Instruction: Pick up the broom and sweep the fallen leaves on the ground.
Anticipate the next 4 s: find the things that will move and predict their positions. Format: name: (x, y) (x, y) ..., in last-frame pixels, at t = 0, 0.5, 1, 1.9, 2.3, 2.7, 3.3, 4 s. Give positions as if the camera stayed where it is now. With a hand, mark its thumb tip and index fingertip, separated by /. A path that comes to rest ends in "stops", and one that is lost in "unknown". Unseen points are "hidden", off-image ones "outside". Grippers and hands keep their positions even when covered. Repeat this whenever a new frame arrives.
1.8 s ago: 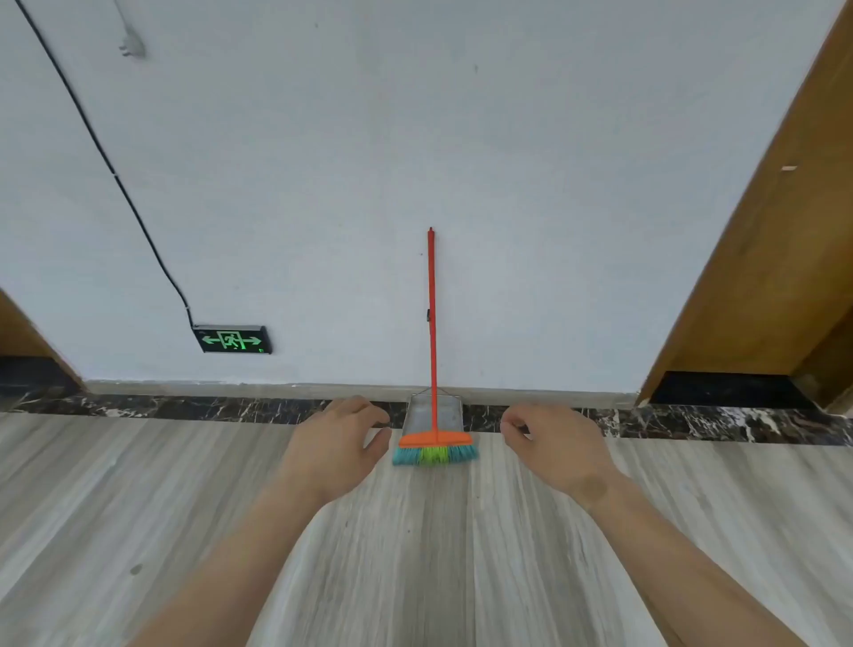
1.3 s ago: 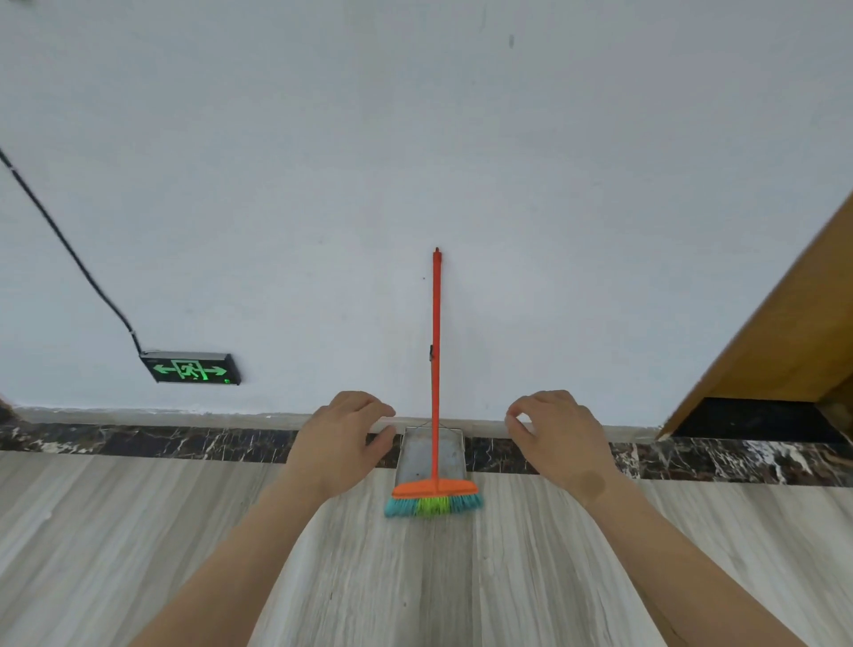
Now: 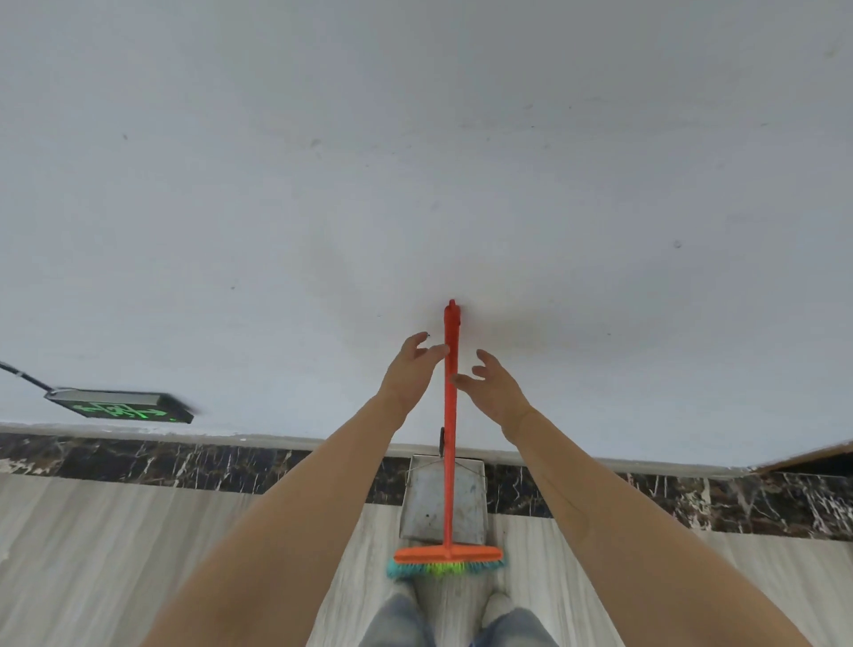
orange-red broom with blue-green bristles: (450, 454) (449, 474) (511, 494) outside outside hidden hidden hidden
left hand: (446, 344)/(430, 333) (475, 367)/(465, 381) (590, 395)/(552, 403) unknown
right hand: (449, 371)/(476, 349) (440, 402)/(444, 393) (525, 432)/(523, 440) unknown

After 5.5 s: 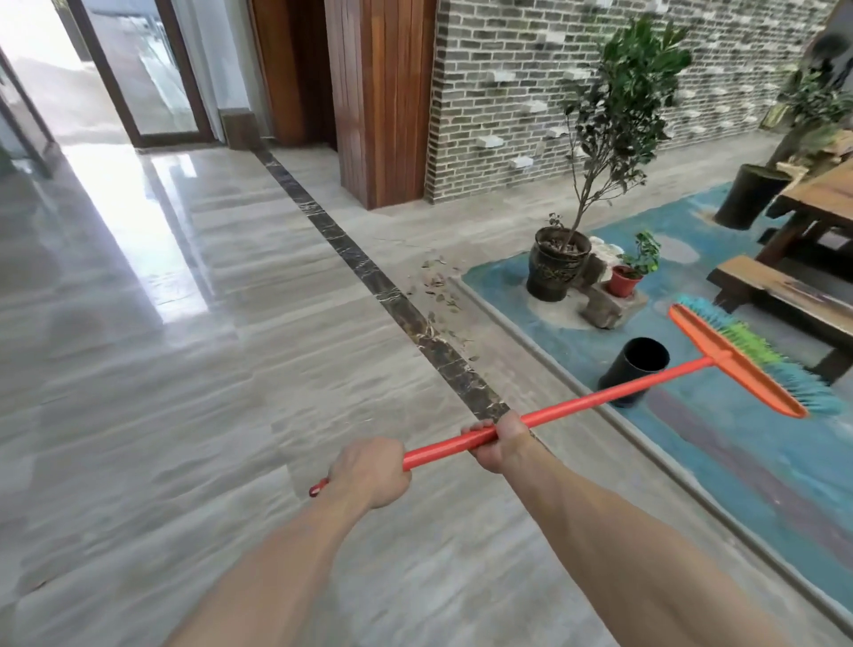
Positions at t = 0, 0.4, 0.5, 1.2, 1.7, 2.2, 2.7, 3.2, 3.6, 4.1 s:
orange-red broom with blue-green bristles: (560, 411) (509, 312) (496, 290) (474, 225) (492, 241) (506, 265) (468, 258) (481, 266) (496, 296) (466, 279)
left hand: (402, 459)/(398, 456) (391, 341)/(389, 346) (391, 315)/(388, 320) (418, 229)/(402, 233) (451, 233)/(443, 238) (481, 258)/(476, 260) (444, 246)/(441, 249) (458, 253)/(455, 258) (472, 283)/(467, 285) (426, 248)/(422, 244)
right hand: (503, 401)/(486, 412) (471, 311)/(458, 317) (463, 294)/(453, 297) (458, 233)/(449, 230) (483, 248)/(472, 244) (507, 273)/(499, 267) (465, 267)/(459, 260) (483, 276)/(475, 269) (493, 307)/(486, 300) (461, 280)/(457, 277)

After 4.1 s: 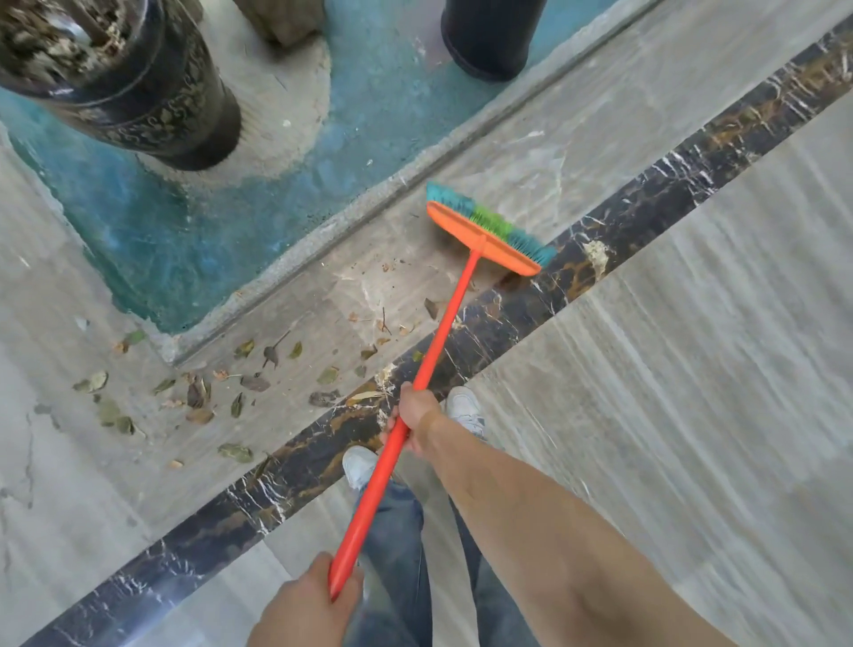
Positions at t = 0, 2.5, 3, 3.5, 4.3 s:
orange-red broom with blue-green bristles: (424, 376) (309, 443) (281, 437) (62, 577) (68, 463)
dry fallen leaves: (240, 384) (240, 384) (240, 384) (240, 384) (162, 425)
left hand: (359, 562)/(340, 585) (310, 545)/(331, 584) (280, 564)/(299, 575) outside unknown
right hand: (401, 385)/(394, 400) (308, 522)/(307, 531) (294, 536)/(299, 538) (121, 610)/(118, 606) (77, 476)/(68, 452)

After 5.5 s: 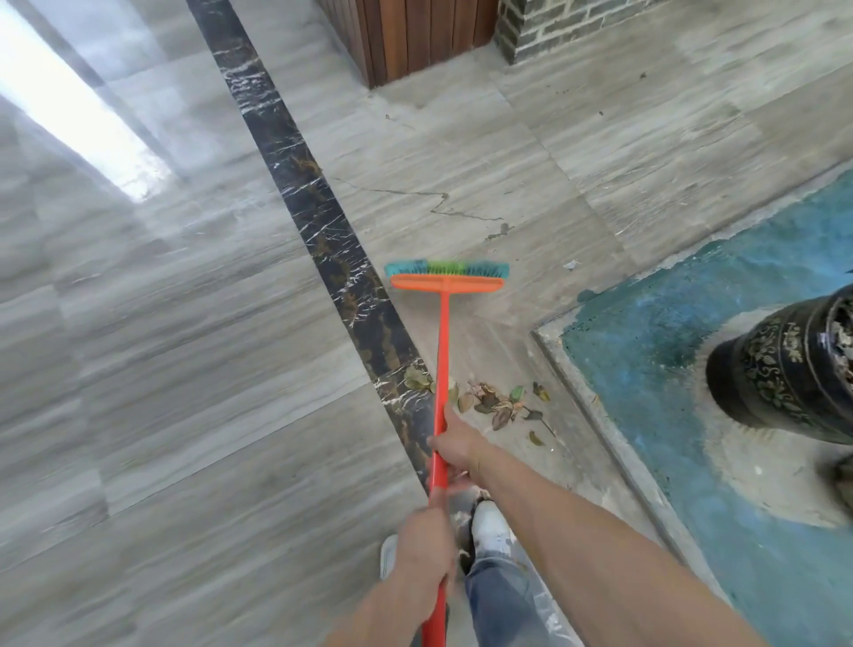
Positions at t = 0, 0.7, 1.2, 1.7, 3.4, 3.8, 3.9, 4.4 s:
orange-red broom with blue-green bristles: (441, 416) (508, 486) (586, 631) outside outside outside outside outside
dry fallen leaves: (482, 403) (513, 410) (555, 522) (626, 637) (645, 615) (651, 636) stops
left hand: (441, 483)/(453, 517) (529, 574)/(561, 623) outside outside unknown
right hand: (436, 433)/(440, 397) (514, 529)/(508, 524) outside outside outside outside outside outside

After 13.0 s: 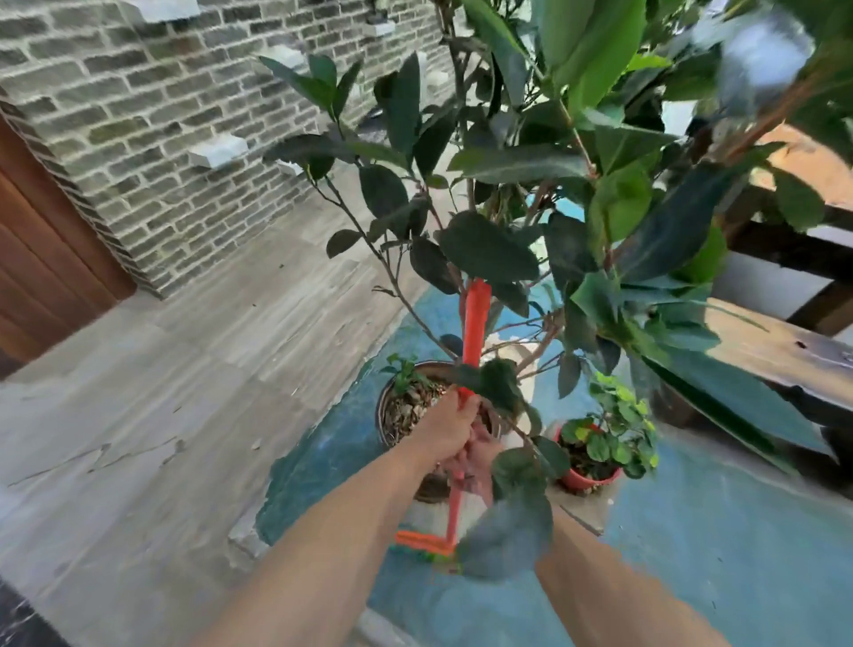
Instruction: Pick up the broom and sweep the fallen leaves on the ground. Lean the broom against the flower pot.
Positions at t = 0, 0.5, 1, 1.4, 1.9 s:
orange-red broom with blue-green bristles: hidden hidden (463, 426) (449, 466) (449, 466)

